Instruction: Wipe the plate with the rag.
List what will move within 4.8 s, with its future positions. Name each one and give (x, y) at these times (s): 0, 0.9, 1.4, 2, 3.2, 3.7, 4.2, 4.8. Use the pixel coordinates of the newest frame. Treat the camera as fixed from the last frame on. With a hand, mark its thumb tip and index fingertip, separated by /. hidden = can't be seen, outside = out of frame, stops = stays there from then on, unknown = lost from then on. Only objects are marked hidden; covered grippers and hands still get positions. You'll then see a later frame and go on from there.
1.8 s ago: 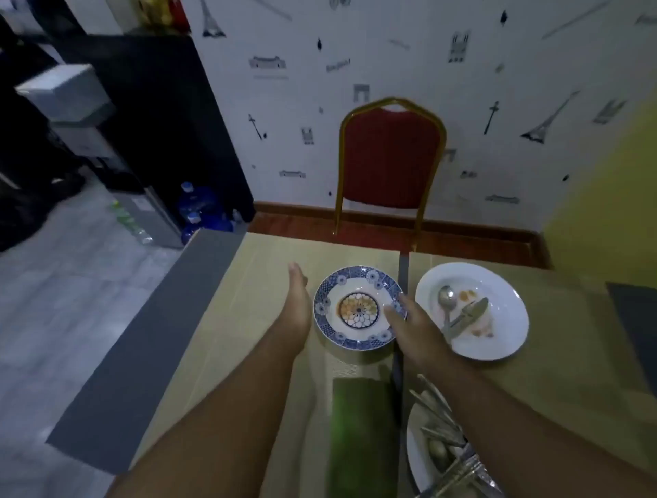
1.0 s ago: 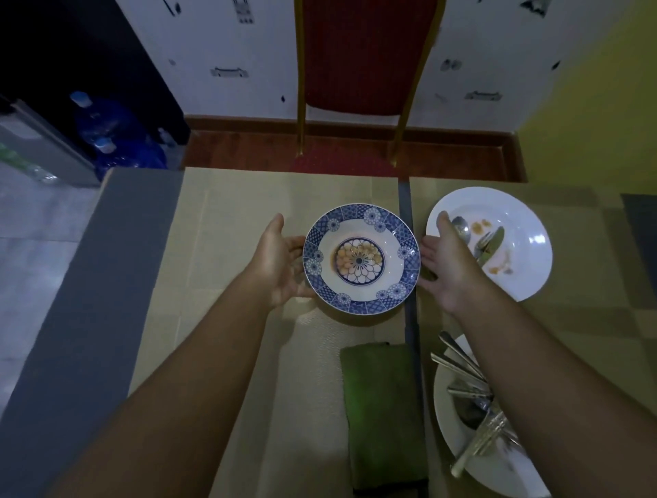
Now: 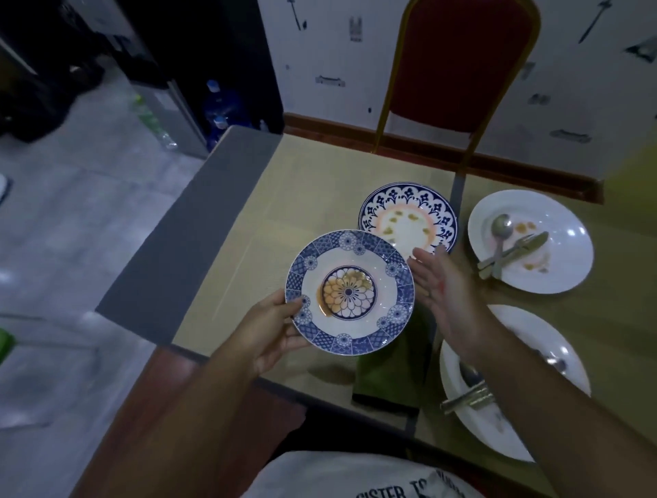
blue floral-rimmed plate: (350, 293) (319, 287) (343, 292) (339, 294) (333, 289) (335, 287) (341, 290) (336, 279)
green rag: (393, 365) (389, 326) (333, 266) (348, 279) (342, 297) (342, 272) (340, 275) (335, 309)
left hand: (301, 304)/(312, 294) (276, 296)/(287, 287) (299, 298)/(311, 289) (295, 299)/(307, 290) (285, 291)/(298, 285) (288, 293)/(301, 285) (292, 292)/(305, 286) (287, 284)/(298, 279)
right hand: (433, 247)/(405, 249) (398, 335)/(393, 300) (333, 304)/(323, 254) (354, 290)/(339, 271) (353, 341)/(332, 263) (346, 289)/(342, 256) (347, 294)/(335, 259) (353, 328)/(330, 296)

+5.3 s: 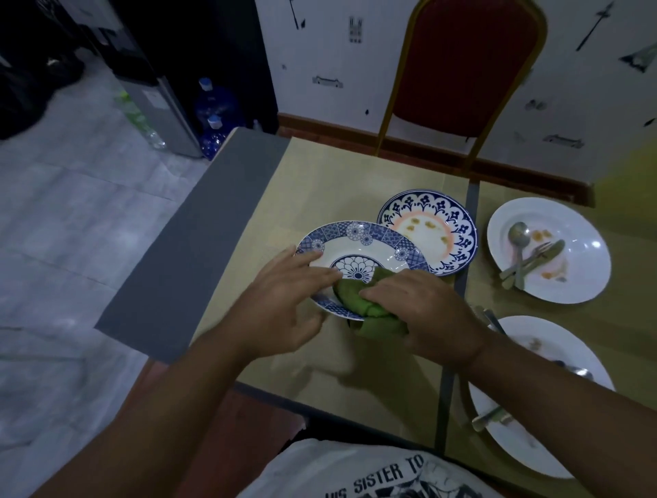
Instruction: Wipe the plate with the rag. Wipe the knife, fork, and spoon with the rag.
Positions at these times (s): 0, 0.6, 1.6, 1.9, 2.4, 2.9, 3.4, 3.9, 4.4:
blue floral-rimmed plate: (359, 268) (357, 280) (352, 298) (347, 299) (310, 264) (303, 277) (290, 284) stops
green rag: (366, 302) (409, 266) (385, 298) (360, 314) (395, 292) (386, 296) (370, 314) (417, 291) (541, 354)
left hand: (318, 313)/(335, 274) (316, 268)/(333, 272) (304, 278)/(326, 277) (297, 275)/(322, 278) (297, 257)/(302, 256) (298, 313)/(308, 306) (283, 346)/(291, 317) (376, 273)/(372, 244) (467, 324)/(471, 298)
right hand: (374, 318)/(367, 290) (409, 292)/(411, 238) (390, 321)/(375, 273) (369, 349)/(347, 314) (406, 313)/(390, 268) (391, 315)/(379, 272) (378, 334)/(363, 295) (420, 312)/(415, 269) (528, 372)/(546, 321)

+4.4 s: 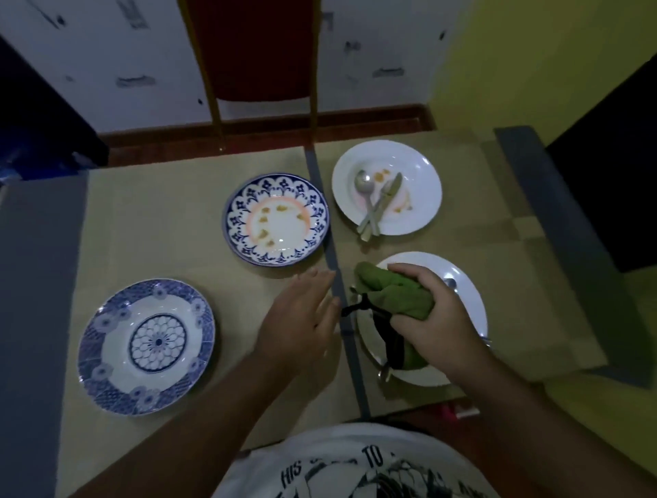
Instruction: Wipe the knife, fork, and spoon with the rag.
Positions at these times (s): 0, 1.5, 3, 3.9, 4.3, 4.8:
green rag: (395, 300) (441, 321) (411, 317) (394, 293) (339, 321) (305, 347)
steel table knife: hidden (415, 322) (384, 341) (368, 359) (280, 340) (263, 339)
left hand: (334, 300)/(332, 271) (423, 335)/(438, 333) (391, 361)/(398, 343) (376, 365)/(382, 355) (286, 363)/(292, 350) (266, 359)/(262, 353)
right hand: (393, 320)/(388, 270) (444, 345)/(439, 290) (419, 346)/(397, 317) (420, 321)/(387, 287) (368, 339)/(331, 307) (337, 363)/(294, 334)

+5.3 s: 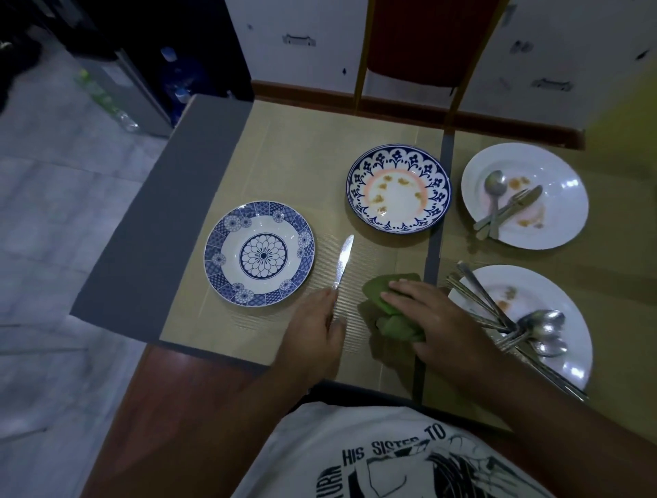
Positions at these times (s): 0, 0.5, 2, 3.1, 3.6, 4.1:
green rag: (392, 306) (391, 309) (593, 371) (542, 323) (533, 322) (508, 335)
steel fork: hidden hidden (498, 327) (486, 351) (477, 339) (464, 350)
left hand: (343, 317)/(343, 289) (353, 337)/(339, 293) (485, 344)/(482, 357) (475, 359)/(487, 363) (456, 344)/(477, 354) (473, 345)/(490, 342)
right hand: (406, 335)/(387, 290) (403, 338)/(384, 294) (597, 407)/(602, 352) (545, 364)/(538, 313) (537, 366)/(534, 310) (520, 372)/(514, 307)

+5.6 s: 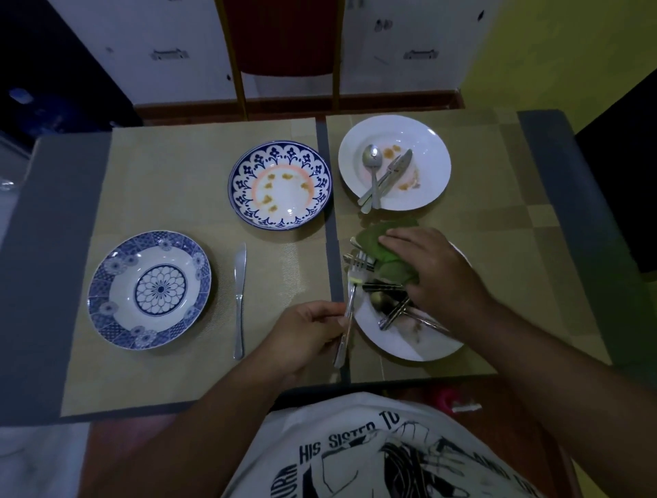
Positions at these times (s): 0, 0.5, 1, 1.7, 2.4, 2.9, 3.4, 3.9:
green rag: (388, 252) (315, 294) (299, 301) (302, 298) (451, 298) (458, 300) (413, 298) (394, 292)
steel fork: (350, 308) (266, 301) stops
steel spoon: hidden hidden hidden hidden (407, 301) (411, 294) (397, 313) (377, 308)
left hand: (348, 321)/(355, 312) (266, 319)/(271, 309) (259, 307)/(265, 308) (229, 287)/(260, 303) (389, 301)/(390, 307) (406, 324)/(405, 315) (395, 334)/(407, 318) (371, 333)/(383, 318)
right hand: (416, 278)/(388, 236) (333, 311)/(308, 281) (319, 322)/(291, 287) (322, 316)/(297, 281) (458, 321)/(453, 283) (470, 324)/(463, 282) (430, 327)/(406, 285) (410, 321)/(392, 276)

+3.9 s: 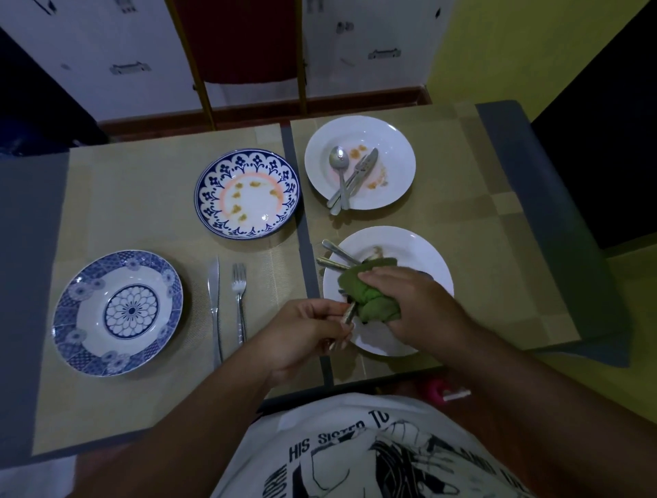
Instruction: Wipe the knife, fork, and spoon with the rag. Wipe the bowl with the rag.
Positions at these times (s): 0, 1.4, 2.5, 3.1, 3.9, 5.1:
green rag: (368, 291) (352, 293) (343, 292) (343, 271) (312, 292) (253, 189)
steel spoon: (351, 308) (337, 310) (331, 303) (319, 310) (269, 306) (267, 306)
left hand: (346, 333)/(358, 318) (334, 320)/(344, 312) (330, 315)/(340, 306) (319, 321)/(326, 307) (273, 323)/(275, 319) (207, 206)/(219, 215)
right hand: (385, 318)/(364, 275) (375, 311)/(342, 271) (359, 312)/(335, 277) (367, 287)/(344, 262) (329, 310)/(300, 276) (269, 203)/(245, 168)

